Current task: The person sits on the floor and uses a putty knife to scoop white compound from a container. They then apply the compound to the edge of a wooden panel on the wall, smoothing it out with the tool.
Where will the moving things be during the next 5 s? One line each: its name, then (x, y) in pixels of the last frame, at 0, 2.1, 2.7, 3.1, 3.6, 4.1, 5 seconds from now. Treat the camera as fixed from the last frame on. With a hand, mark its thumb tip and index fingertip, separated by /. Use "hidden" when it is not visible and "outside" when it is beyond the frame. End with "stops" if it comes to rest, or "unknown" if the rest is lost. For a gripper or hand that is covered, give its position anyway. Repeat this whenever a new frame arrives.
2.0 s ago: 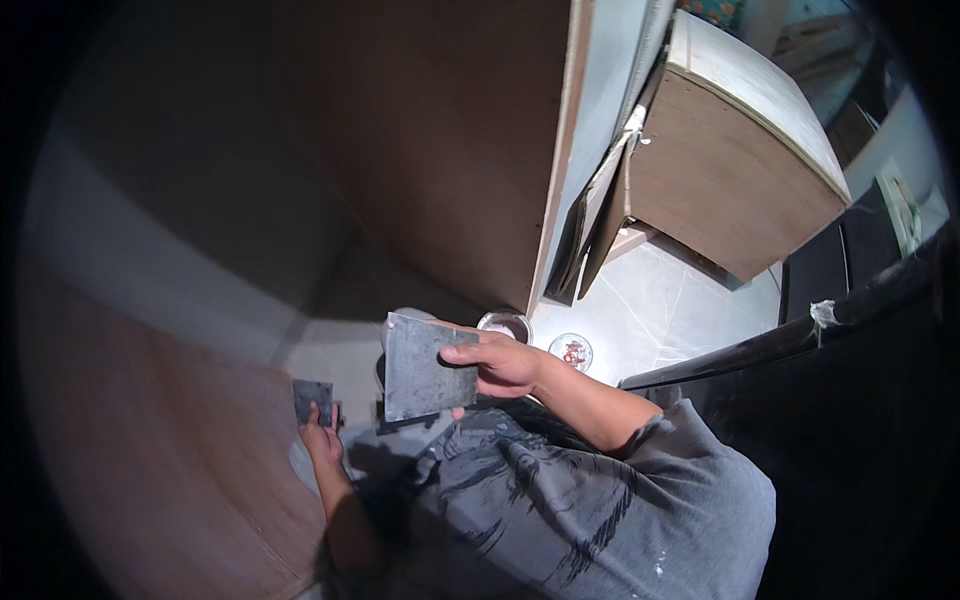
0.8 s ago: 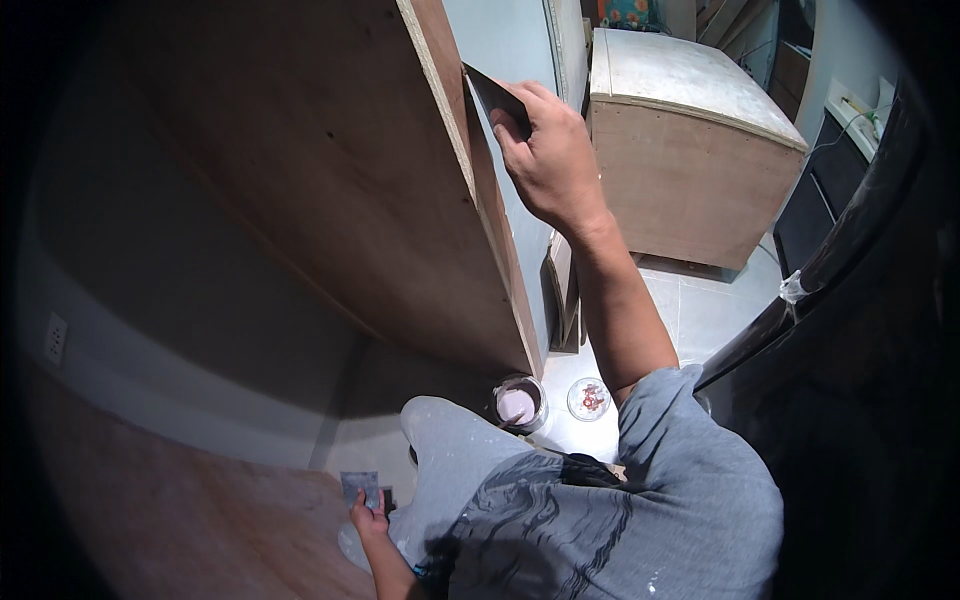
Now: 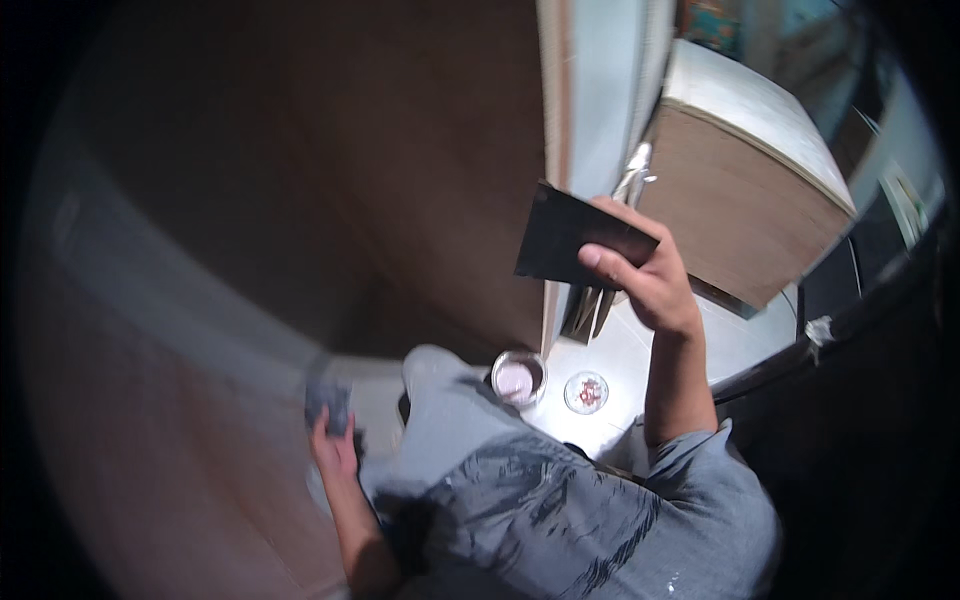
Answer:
metal scraper blade: (578, 240) (356, 388) (425, 337) (447, 336) (568, 403) (536, 418) (567, 421)
metal scraper blade: (327, 406) (350, 436) (401, 367) (420, 364) (404, 338) (420, 346) (459, 357)
wooden stir stick: (511, 396) (511, 396) (511, 396) (511, 396) (511, 396) (504, 393) (533, 384)
left hand: (325, 412)/(325, 402) (314, 439)/(331, 426) (375, 363)/(384, 359) (393, 360)/(397, 357) (376, 335)/(392, 334) (417, 346)/(405, 344) (455, 351)/(456, 347)
right hand: (584, 244)/(567, 214) (334, 254)/(352, 221) (485, 378)/(476, 373) (465, 348)/(459, 345) (559, 386)/(550, 381) (506, 399)/(507, 395) (540, 379)/(543, 385)

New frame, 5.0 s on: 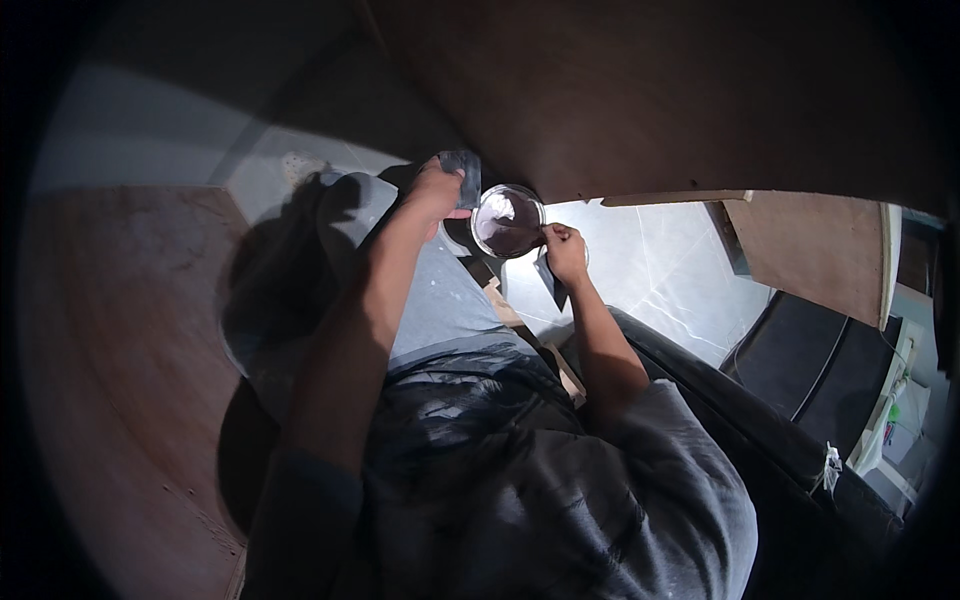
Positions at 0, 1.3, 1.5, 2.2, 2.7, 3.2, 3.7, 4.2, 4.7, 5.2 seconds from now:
metal scraper blade: (558, 288) (640, 320) (643, 322) (657, 317) (640, 315) (640, 319) (663, 326) (650, 322) (666, 332) (671, 333)
metal scraper blade: (461, 180) (497, 205) (499, 202) (509, 206) (516, 201) (516, 204) (515, 202) (509, 209) (515, 202) (510, 193)
wooden stir stick: (531, 229) (574, 234) (576, 232) (584, 232) (583, 228) (585, 228) (604, 230) (593, 223) (597, 226) (612, 240)
left hand: (459, 172)/(458, 164) (489, 188)/(490, 186) (487, 186)/(487, 183) (495, 189)/(498, 186) (499, 184)/(509, 185) (500, 188)/(510, 191) (500, 189)/(509, 193) (505, 190)/(514, 197) (501, 188)/(508, 192) (494, 180)/(502, 185)
right hand: (543, 228)/(541, 233) (646, 269)/(627, 256) (649, 272)/(632, 260) (673, 258)/(646, 252) (657, 252)/(631, 249) (656, 259)/(632, 256) (681, 262)/(656, 257) (668, 262)/(645, 254) (680, 274)/(661, 266) (682, 274)/(662, 267)

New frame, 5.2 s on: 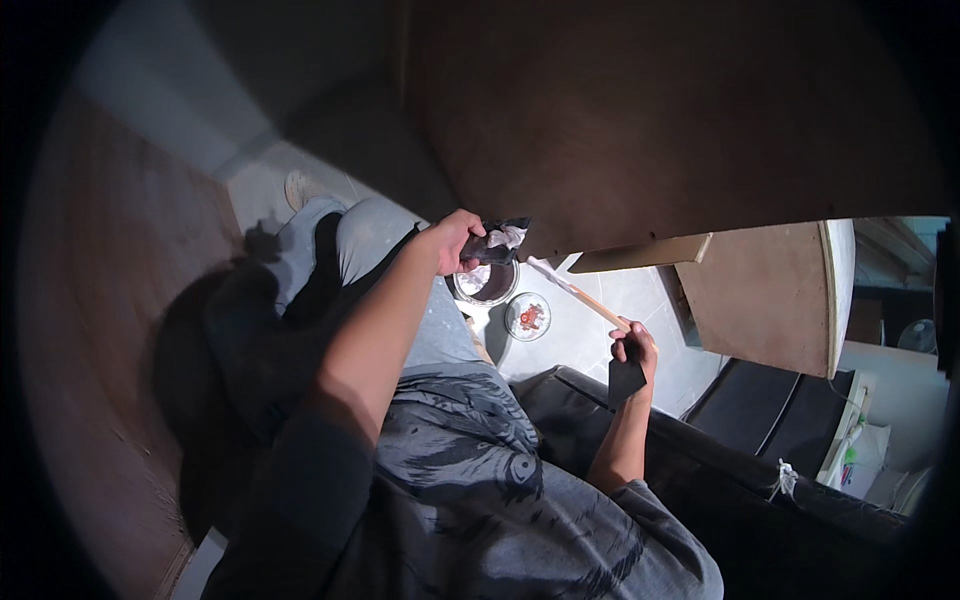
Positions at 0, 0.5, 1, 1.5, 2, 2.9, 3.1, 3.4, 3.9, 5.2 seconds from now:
metal scraper blade: (626, 376) (510, 338) (563, 308) (598, 312) (548, 336) (514, 352) (504, 348) (505, 341) (515, 336) (533, 322)
metal scraper blade: (495, 242) (468, 265) (511, 271) (476, 266) (541, 312) (405, 277) (405, 274) (409, 275) (421, 278) (410, 283)
wooden stir stick: (578, 292) (500, 282) hidden hidden hidden (523, 312) stops
round can lid with red paste: (526, 316) (526, 316) (526, 316) (526, 316) (526, 316) (526, 316) (526, 316) (526, 316) (518, 315) (514, 290)
left hand: (483, 229)/(490, 234) (463, 242)/(471, 254) (494, 248)/(513, 242) (450, 271)/(461, 243) (512, 330)/(520, 281) (387, 281)/(394, 263) (384, 280)/(395, 266) (391, 280)/(404, 265) (405, 280)/(417, 267) (371, 295)/(384, 272)
right hand: (637, 324)/(619, 319) (499, 290)/(513, 305) (575, 305)/(565, 291) (612, 318)/(597, 290) (554, 316)/(558, 273) (516, 357)/(516, 354) (513, 349)/(514, 352) (514, 342)/(515, 346) (526, 338)/(520, 340) (546, 324)/(541, 314)

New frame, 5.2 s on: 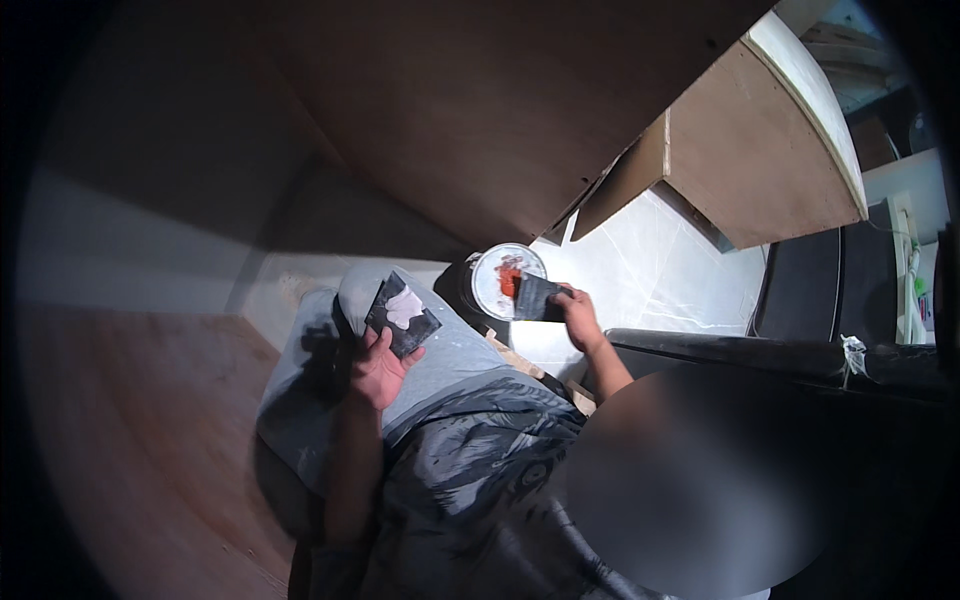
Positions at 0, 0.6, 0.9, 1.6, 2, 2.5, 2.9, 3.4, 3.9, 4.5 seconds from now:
metal scraper blade: (540, 300) (513, 307) (564, 302) (526, 256) (509, 317) (500, 313) (500, 305) (501, 299) (463, 288) (428, 262)
metal scraper blade: (402, 315) (404, 317) (402, 319) (360, 358) (374, 358) (382, 349) (384, 347) (381, 346) (394, 327) (364, 354)
round can lid with red paste: (509, 280) (485, 283) stops
left hand: (376, 338)/(378, 316) (386, 329)/(391, 305) (381, 334)/(384, 311) (307, 356)/(340, 334) (336, 355)/(362, 338) (346, 344)/(373, 329) (349, 341)/(376, 326) (345, 341)/(376, 326) (356, 315)/(384, 305) (316, 343)/(351, 321)
right hand: (551, 297)/(544, 290) (525, 299)/(523, 305) (574, 284)/(564, 286) (548, 256)/(528, 247) (511, 314)/(505, 303) (500, 313)/(499, 300) (502, 306)/(496, 294) (505, 301)/(506, 297) (491, 297)/(449, 282) (458, 281)/(415, 276)

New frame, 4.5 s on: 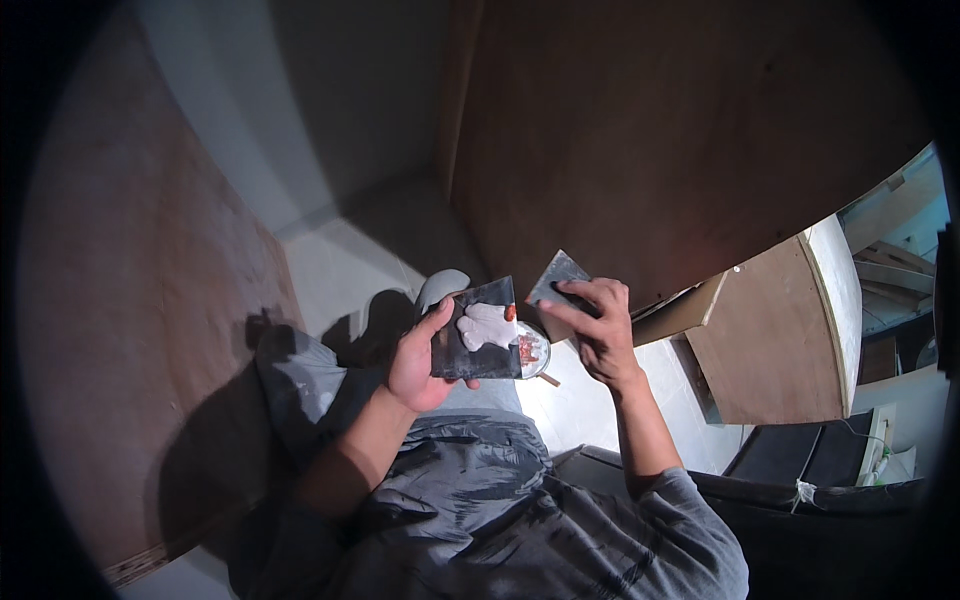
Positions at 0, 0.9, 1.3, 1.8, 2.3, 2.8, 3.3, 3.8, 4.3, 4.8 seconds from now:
metal scraper blade: (562, 295) (521, 288) (469, 311) (504, 280) (468, 241) (470, 257) (465, 329) (407, 272) (388, 288) (392, 291)
metal scraper blade: (477, 331) (392, 294) (400, 288) (413, 304) (410, 300) (382, 305) (395, 345) (335, 324) (349, 333) (367, 346)
left hand: (444, 299)/(482, 302) (336, 299)/(366, 270) (367, 330)/(385, 275) (352, 302)/(394, 275) (356, 293)/(396, 259) (336, 303)/(372, 277) (364, 321)/(398, 318) (306, 321)/(331, 290) (326, 320)/(354, 289) (349, 320)/(373, 299)
right hand: (570, 322)/(554, 299) (531, 299)/(528, 268) (480, 324)/(488, 253) (511, 311)/(522, 267) (493, 276)/(473, 243) (483, 269)/(484, 226) (462, 324)/(441, 310) (430, 304)/(384, 296) (424, 321)/(386, 310) (431, 332)/(399, 322)

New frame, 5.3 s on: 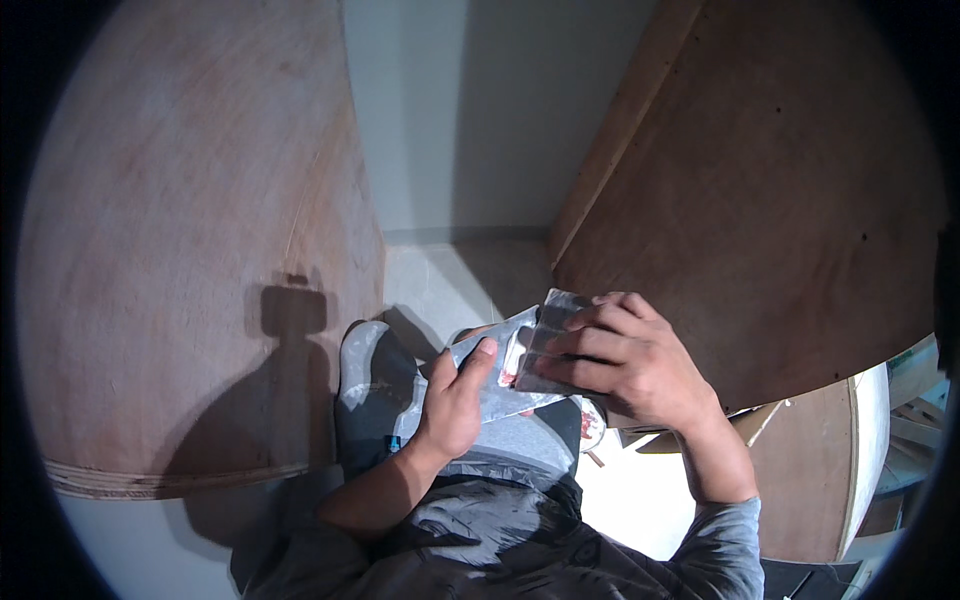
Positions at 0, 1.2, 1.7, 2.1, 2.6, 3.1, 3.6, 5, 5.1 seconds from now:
metal scraper blade: (564, 343) (615, 332) (594, 309) (603, 308) (616, 306) (573, 330) (572, 329) (591, 334) (584, 317)
metal scraper blade: (498, 371) (507, 368) (519, 359) (527, 351) (500, 341) (495, 346) (497, 357) (545, 351) (538, 353)
left hand: (486, 340)/(513, 334) (486, 361)/(514, 341) (471, 340)/(511, 326) (482, 331)/(518, 318) (462, 318)/(497, 313) (471, 329)/(503, 322) (484, 334)/(513, 329) (511, 325)/(549, 322) (502, 324)/(537, 322)
right hand: (581, 384)/(551, 366) (628, 362)/(649, 296) (613, 337)/(588, 302) (552, 354)/(550, 318) (620, 335)/(631, 281) (594, 377)/(545, 347) (592, 379)/(547, 354) (583, 365)/(589, 335) (590, 349)/(587, 312)

